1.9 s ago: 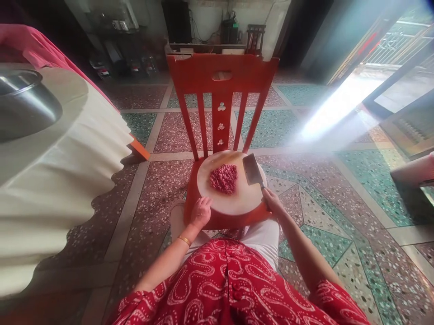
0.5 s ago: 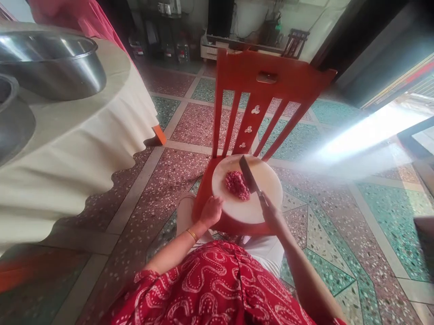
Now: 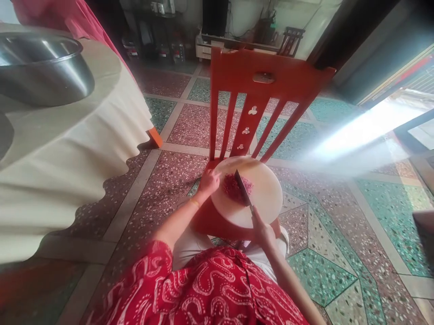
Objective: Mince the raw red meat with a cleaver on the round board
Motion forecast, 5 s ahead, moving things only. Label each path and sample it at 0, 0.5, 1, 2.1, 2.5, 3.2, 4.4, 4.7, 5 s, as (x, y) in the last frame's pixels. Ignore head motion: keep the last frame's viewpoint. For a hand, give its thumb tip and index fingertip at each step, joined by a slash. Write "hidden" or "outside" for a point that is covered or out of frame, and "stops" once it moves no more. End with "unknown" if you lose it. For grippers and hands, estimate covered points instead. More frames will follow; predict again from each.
steel cleaver: (243, 189) (243, 187) (244, 188) (245, 187) (245, 186) (245, 186) (249, 174) (245, 175) (243, 187)
right hand: (255, 218)/(256, 206) (254, 219)/(253, 203) (254, 218)/(254, 205) (254, 217)/(254, 206) (254, 218)/(255, 205) (255, 217)/(254, 206) (257, 211)/(256, 196) (253, 209)/(252, 195) (253, 209)/(251, 196)

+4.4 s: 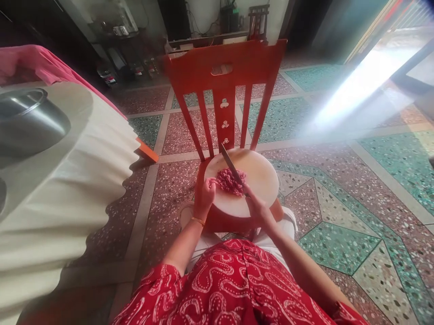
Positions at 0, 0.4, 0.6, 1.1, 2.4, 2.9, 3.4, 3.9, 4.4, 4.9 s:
steel cleaver: (231, 166) (228, 168) (230, 180) (226, 166) hidden (232, 180) (234, 155) (232, 181) (239, 160) (239, 179)

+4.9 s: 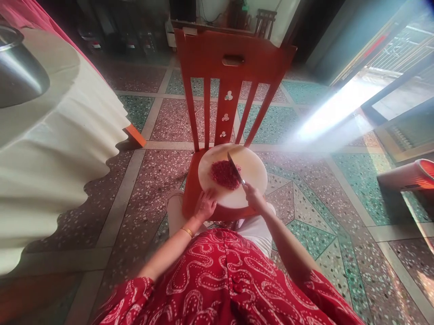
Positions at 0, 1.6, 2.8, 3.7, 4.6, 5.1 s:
steel cleaver: (235, 169) (239, 171) (250, 170) (230, 168) (235, 149) (226, 171)
right hand: (245, 184)/(242, 180) (249, 186)/(246, 185) (258, 190)/(258, 184) (242, 188)/(243, 176) (245, 185)/(246, 172) (242, 192)/(239, 180)

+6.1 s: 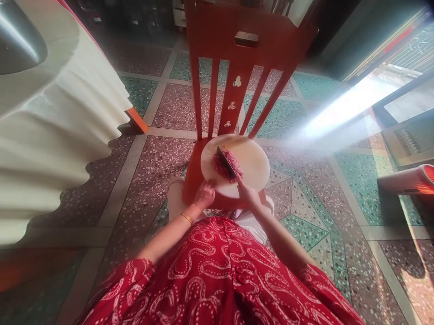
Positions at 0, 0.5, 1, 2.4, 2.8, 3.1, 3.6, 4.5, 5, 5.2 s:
steel cleaver: (227, 163) (229, 157) (225, 161) (234, 160) (234, 163) (233, 160) (234, 155) (231, 164) stops
left hand: (213, 191)/(218, 184) (213, 194)/(219, 186) (213, 193)/(218, 187) (214, 193)/(219, 188) (214, 193)/(219, 188) (214, 193)/(219, 188) (214, 193)/(220, 188) (191, 151)/(192, 149) (196, 143)/(196, 144) (201, 140)/(203, 141)
right hand: (241, 184)/(239, 172) (241, 185)/(240, 171) (241, 186)/(239, 173) (249, 180)/(249, 168) (246, 182)/(245, 170) (246, 181)/(247, 168) (244, 180)/(244, 168) (242, 188)/(241, 177) stops

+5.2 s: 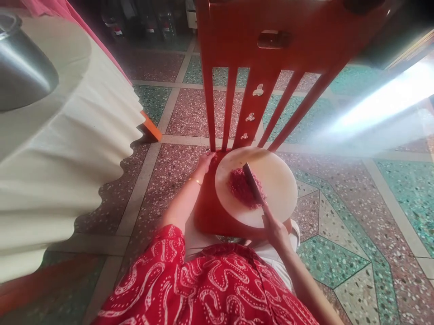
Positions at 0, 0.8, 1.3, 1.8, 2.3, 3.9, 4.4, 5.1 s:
steel cleaver: (253, 184) (255, 184) (256, 186) (260, 193) (253, 216) hidden (250, 187) (244, 189)
left hand: (214, 155)/(216, 156) (234, 179)/(238, 174) (238, 187)/(241, 181) (229, 191)/(230, 191) (219, 191)/(222, 186) (228, 211)/(235, 204) (229, 212)/(235, 206) (229, 214)/(236, 208)
right hand: (265, 217)/(264, 203) (264, 217)/(265, 202) (265, 216)/(266, 201) (278, 234)/(276, 216) (286, 233)/(274, 222) unknown

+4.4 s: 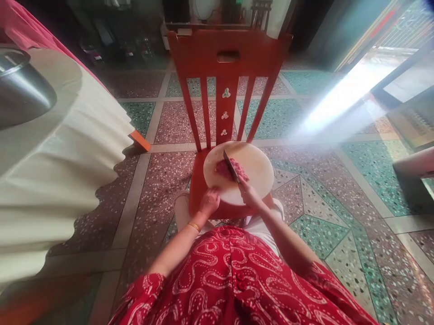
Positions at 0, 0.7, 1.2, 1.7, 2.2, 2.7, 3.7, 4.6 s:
steel cleaver: (231, 167) (226, 169) (222, 156) (222, 174) (221, 162) (221, 175) (242, 166) (241, 154)
right hand: (240, 181)/(239, 172) (235, 181)/(234, 172) (234, 183)/(233, 172) (234, 189)/(232, 179) (237, 190)/(235, 179) (236, 192)/(233, 183) (254, 181)/(251, 175) (253, 182)/(251, 173)

